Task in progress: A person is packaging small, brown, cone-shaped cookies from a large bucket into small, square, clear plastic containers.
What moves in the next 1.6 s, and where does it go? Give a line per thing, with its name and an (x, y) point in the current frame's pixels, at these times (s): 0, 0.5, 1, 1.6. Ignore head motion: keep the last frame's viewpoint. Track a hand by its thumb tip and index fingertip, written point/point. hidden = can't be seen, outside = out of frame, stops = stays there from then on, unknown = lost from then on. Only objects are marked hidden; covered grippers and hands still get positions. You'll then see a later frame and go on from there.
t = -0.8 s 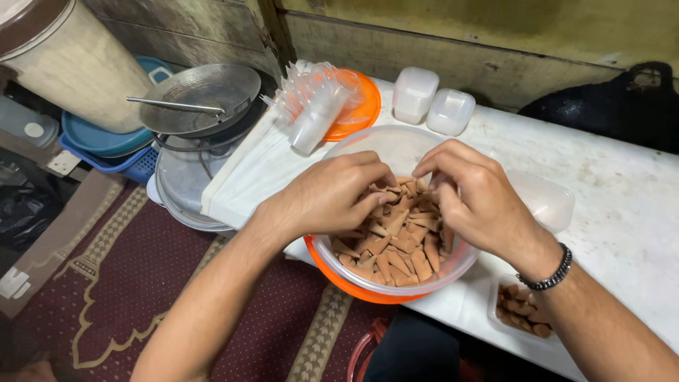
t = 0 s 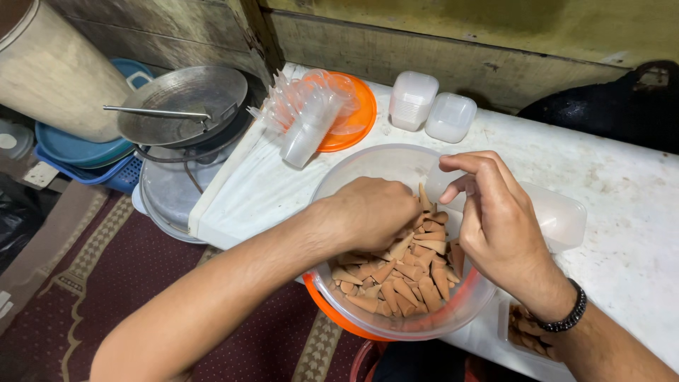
brown cone-shaped cookie: hidden hidden (553, 307) (645, 363)
left hand: (402, 234)/(401, 228) (399, 226)/(398, 224) (543, 316)/(554, 309) (574, 321)/(580, 309)
right hand: (482, 185)/(444, 164) (482, 190)/(446, 167) (553, 284)/(546, 260) (656, 374)/(648, 349)

